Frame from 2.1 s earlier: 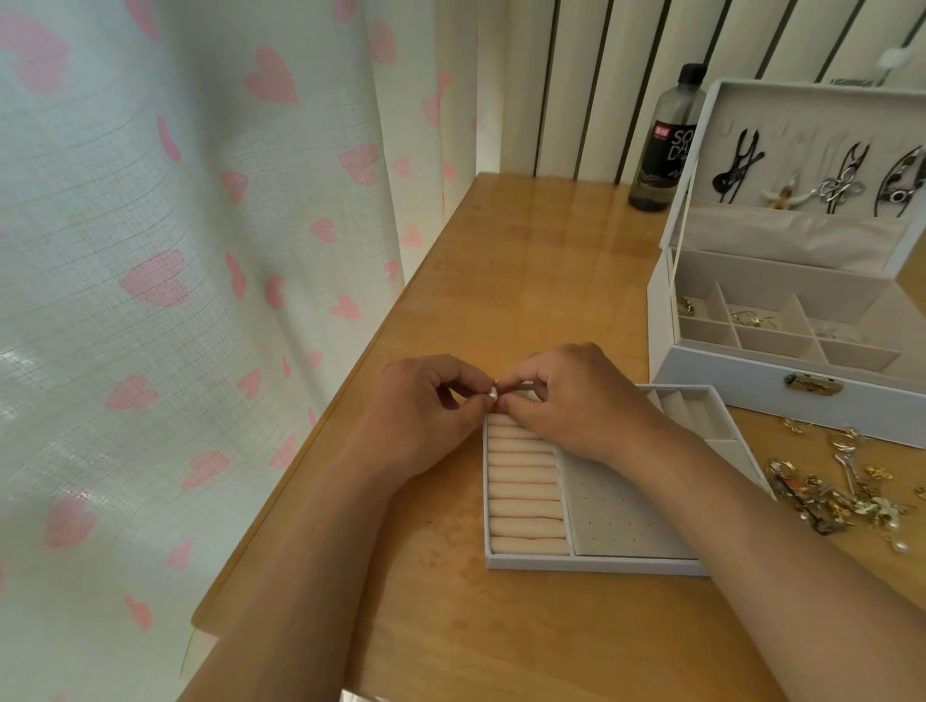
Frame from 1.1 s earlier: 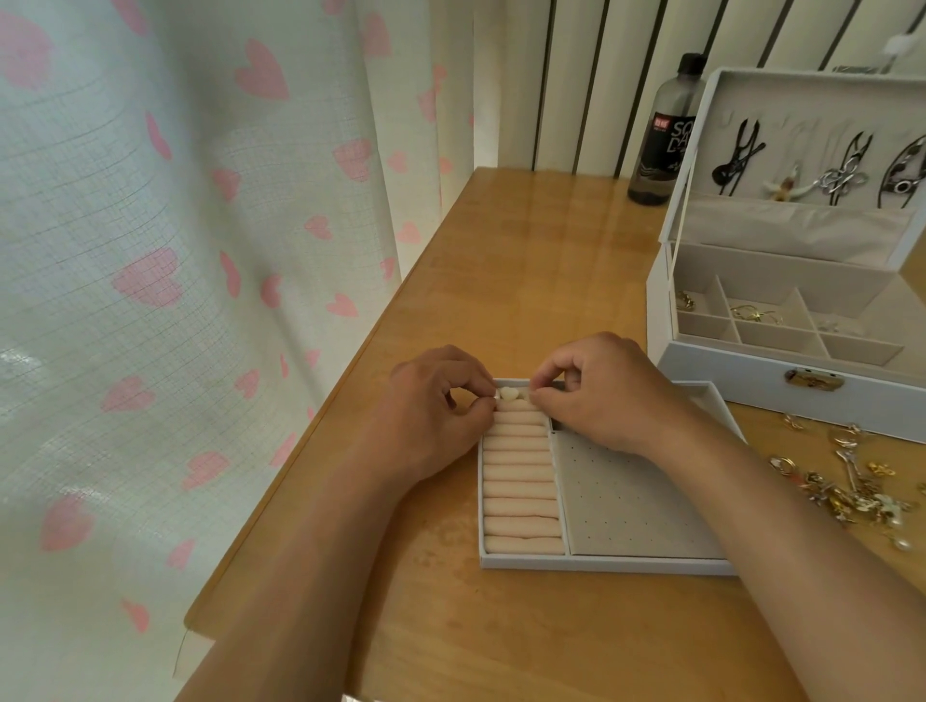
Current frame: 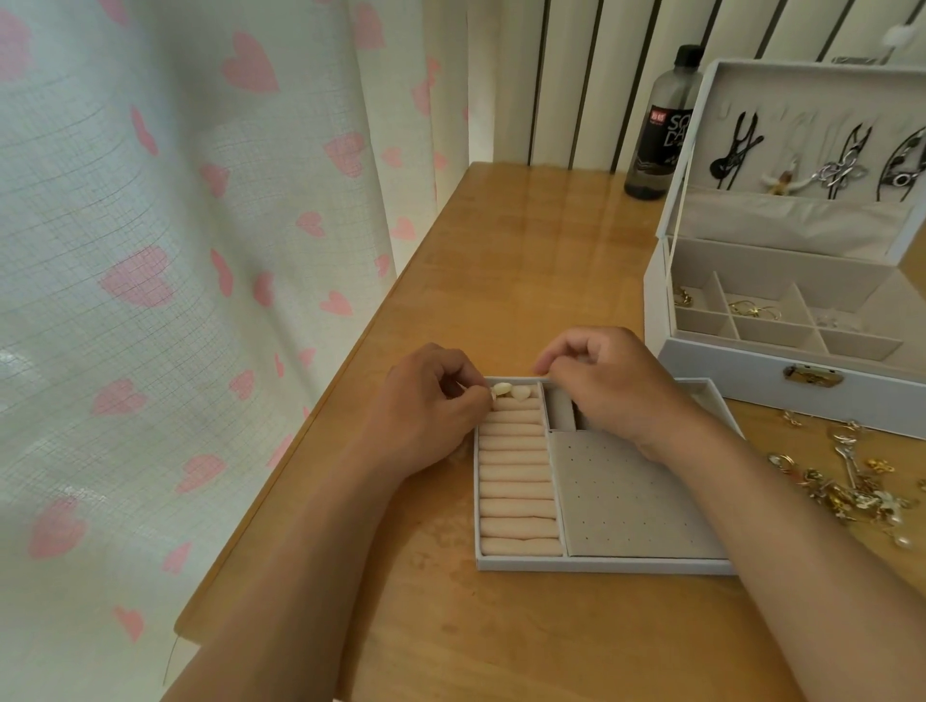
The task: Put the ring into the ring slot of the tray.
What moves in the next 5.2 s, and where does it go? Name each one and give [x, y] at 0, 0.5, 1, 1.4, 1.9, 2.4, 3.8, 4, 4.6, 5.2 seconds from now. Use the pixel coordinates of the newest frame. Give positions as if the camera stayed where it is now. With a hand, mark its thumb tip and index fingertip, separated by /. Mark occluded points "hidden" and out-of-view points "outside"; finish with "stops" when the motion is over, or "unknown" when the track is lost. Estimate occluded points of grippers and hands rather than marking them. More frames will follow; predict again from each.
pearl earring: hidden hidden hidden hidden [488, 398] hidden [562, 365] [558, 365] [539, 375] [536, 380]
left hand: [485, 389]/[485, 399] [476, 384]/[484, 384] [461, 389]/[476, 388] [463, 391]/[477, 388] [459, 393]/[477, 391] [462, 392]/[476, 386] [489, 386]/[486, 389] [488, 387]/[487, 392] [504, 392]/[520, 376] [506, 388]/[517, 383]
right hand: [556, 362]/[532, 373] [567, 354]/[539, 369] [488, 390]/[478, 390] [474, 392]/[474, 392] [483, 394]/[481, 395] [478, 390]/[477, 386] [568, 364]/[548, 353] [562, 369]/[547, 363] [541, 373]/[536, 373] [541, 371]/[534, 373]

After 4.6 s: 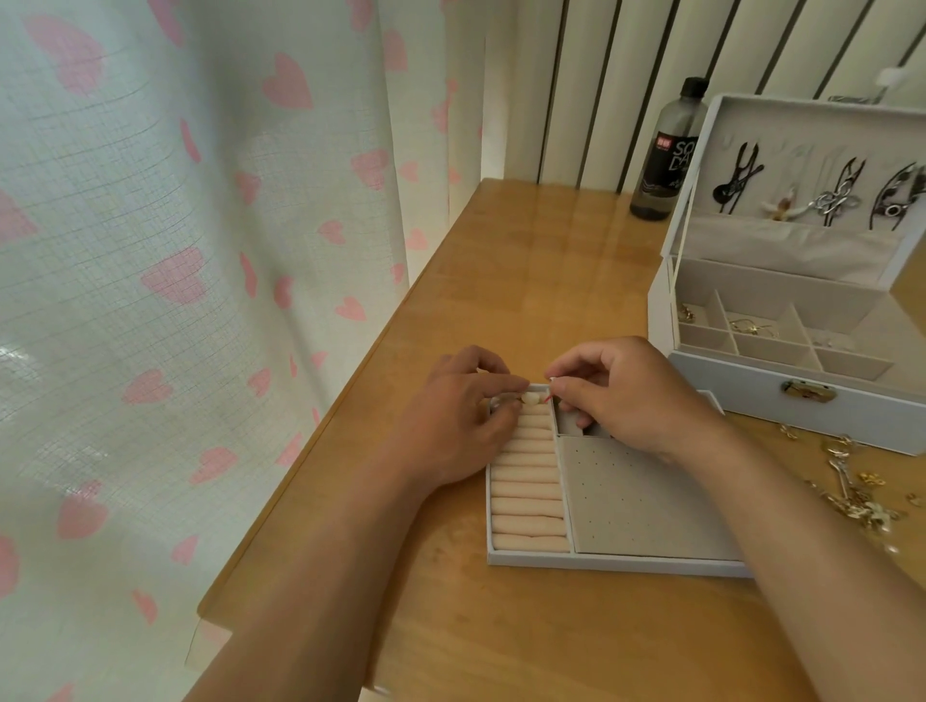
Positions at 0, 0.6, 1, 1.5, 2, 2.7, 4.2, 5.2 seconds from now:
pearl earring: [550, 382] [547, 386] [543, 401] [542, 402] [542, 404] [545, 405] [537, 407] [528, 398]
right hand: [552, 381]/[547, 380] [551, 379]/[545, 380] [541, 393]/[540, 390] [541, 398]/[540, 394] [542, 400]/[541, 401] [549, 386]/[544, 393] [536, 404]/[541, 404] [521, 398]/[532, 391]

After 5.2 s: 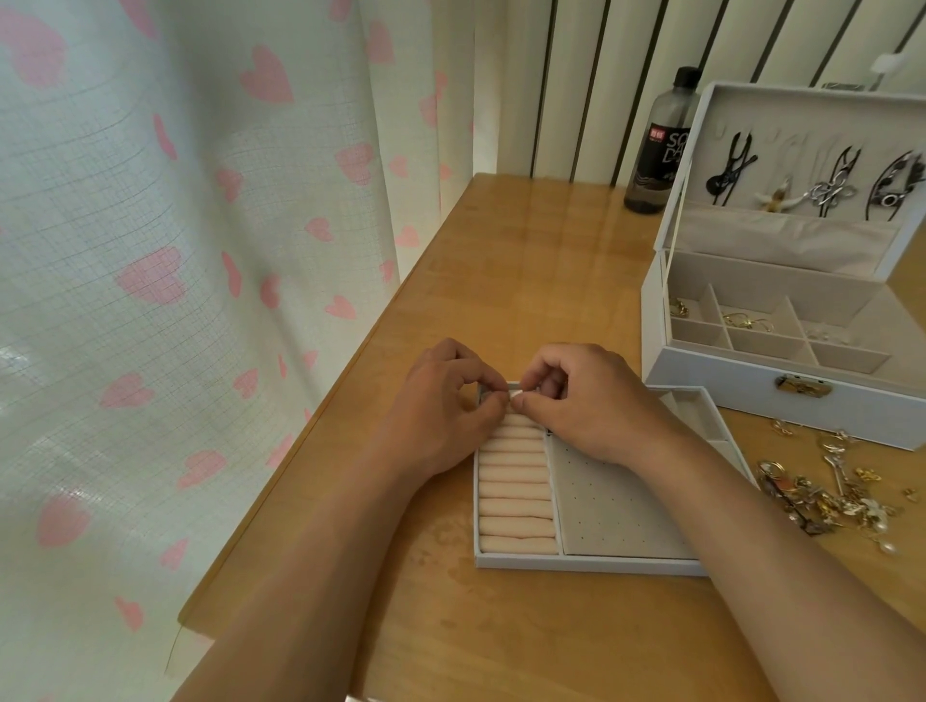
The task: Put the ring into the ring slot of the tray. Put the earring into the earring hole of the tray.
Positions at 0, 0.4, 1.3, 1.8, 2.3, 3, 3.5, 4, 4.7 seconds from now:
left hand: [503, 390]/[511, 390] [499, 390]/[508, 389] [477, 387]/[503, 392] [468, 385]/[481, 369] [668, 379]/[687, 348] [834, 495]/[835, 453] [838, 492]/[838, 478] [813, 421]/[817, 432] [785, 440]/[824, 426]
right hand: [510, 396]/[521, 389] [522, 396]/[524, 398] [541, 387]/[519, 393] [554, 364]/[525, 369] [778, 364]/[734, 363] outside outside/[904, 474] [897, 460]/[869, 450] [855, 468]/[851, 464]

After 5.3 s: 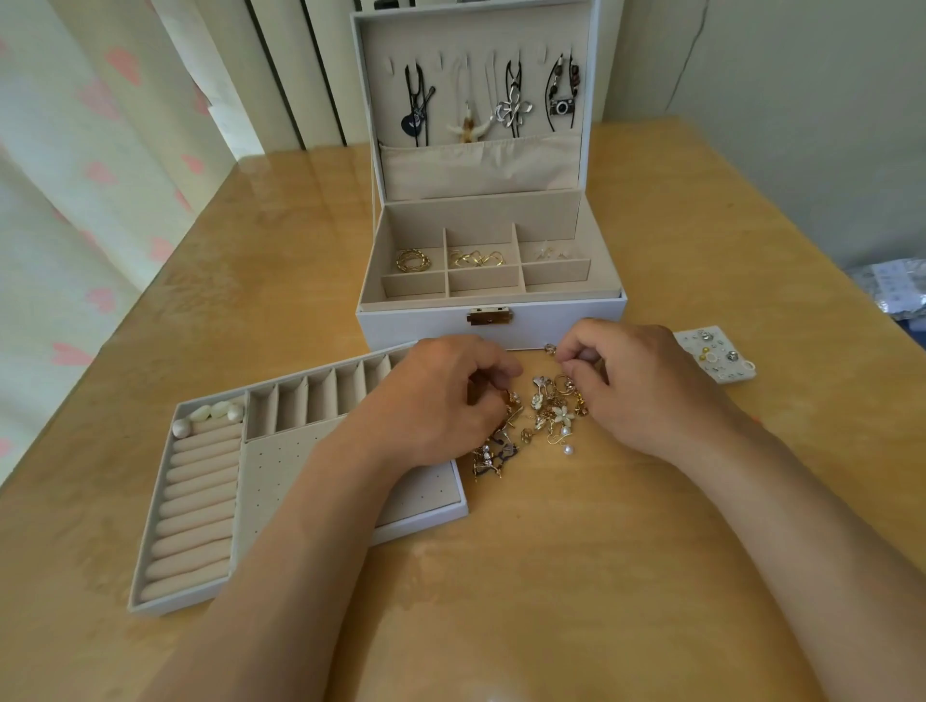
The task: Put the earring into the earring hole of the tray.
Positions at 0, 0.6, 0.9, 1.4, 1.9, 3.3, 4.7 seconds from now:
gold hoop earring: hidden [560, 372] [547, 370] [494, 321] [486, 320] [487, 345] [170, 444]
gold hoop earring: hidden hidden hidden hidden hidden [510, 357] [193, 440]
left hand: [491, 391]/[519, 370] [505, 396]/[517, 391] [522, 377]/[534, 361] [489, 324]/[492, 337] [476, 325]/[488, 312] [479, 338]/[496, 325] [174, 430]/[192, 421]
right hand: [569, 360]/[557, 362] [568, 363]/[558, 360] [562, 363]/[559, 352] [614, 314]/[605, 315] [576, 352]/[558, 347] [527, 363]/[510, 344] [225, 422]/[201, 432]

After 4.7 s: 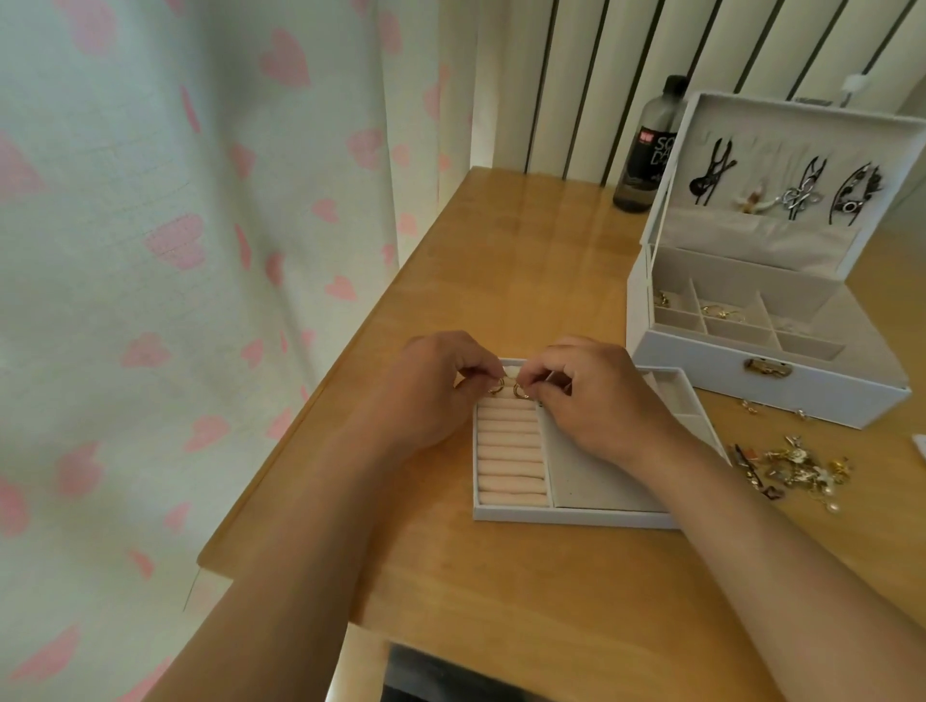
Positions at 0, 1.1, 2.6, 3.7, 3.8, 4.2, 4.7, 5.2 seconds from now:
white rose earring: hidden hidden hidden hidden hidden [817, 457] [851, 440] [875, 439]
left hand: [488, 376]/[503, 374] [482, 387]/[501, 381] [530, 370]/[548, 357] [756, 451]/[779, 456] [757, 445]/[775, 451] [750, 427]/[766, 428] [784, 423]/[794, 421] [861, 452]/[877, 419]
right hand: [528, 383]/[514, 385] [529, 384]/[508, 384] [595, 364]/[562, 364] [807, 472]/[787, 456] [802, 478]/[786, 460] [826, 470]/[827, 472] [852, 445]/[854, 432] [878, 464]/[895, 419]

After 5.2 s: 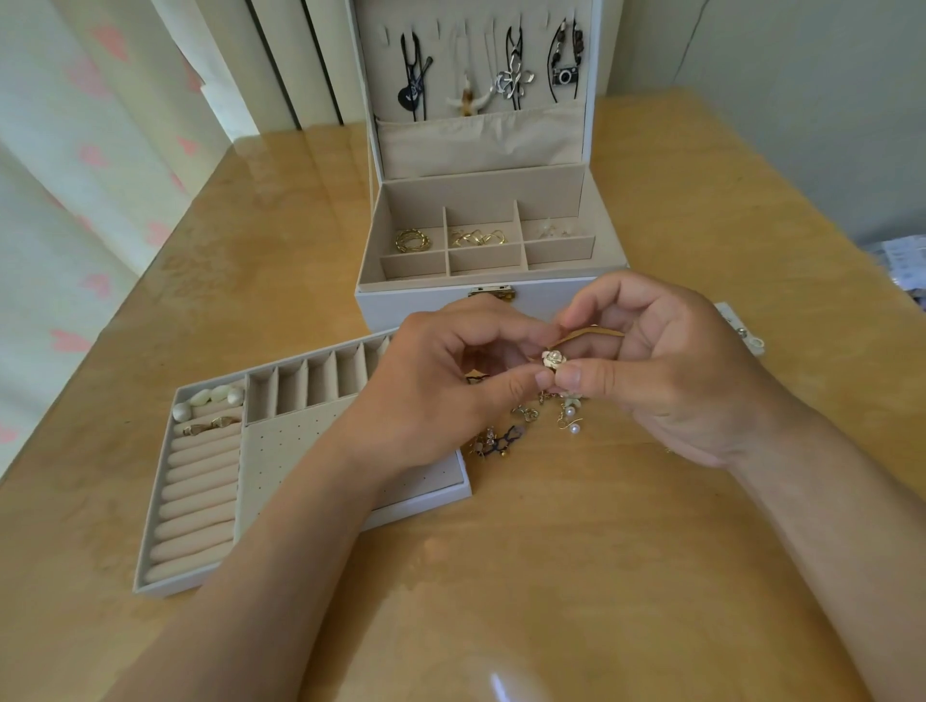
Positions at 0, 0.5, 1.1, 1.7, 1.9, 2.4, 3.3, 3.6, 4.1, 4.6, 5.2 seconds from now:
white rose earring: [553, 359] [500, 352] [504, 360] [506, 360] [508, 360] [512, 346] [144, 437] [182, 438] [196, 438] [197, 441] [185, 444]
white rose earring: hidden [540, 382] [540, 382] [541, 382] [542, 370] [545, 345] [214, 425] [198, 427] [198, 437] stops
left hand: [547, 376]/[556, 334] [503, 371]/[496, 355] [505, 374]/[512, 352] [503, 375]/[513, 350] [506, 373]/[513, 337] [510, 361]/[516, 310] [142, 445]/[147, 429] [175, 446]/[181, 428] [188, 441]/[190, 428] [183, 437]/[189, 431] [171, 437]/[171, 442]
right hand: [550, 390]/[568, 329] [603, 350]/[585, 341] [581, 391]/[558, 382] [534, 389]/[532, 371] [543, 380]/[536, 365] [550, 366]/[549, 330] [226, 427]/[206, 412] [207, 421]/[194, 412] [211, 437]/[196, 429] [214, 433]/[219, 432] [218, 423]/[211, 428]

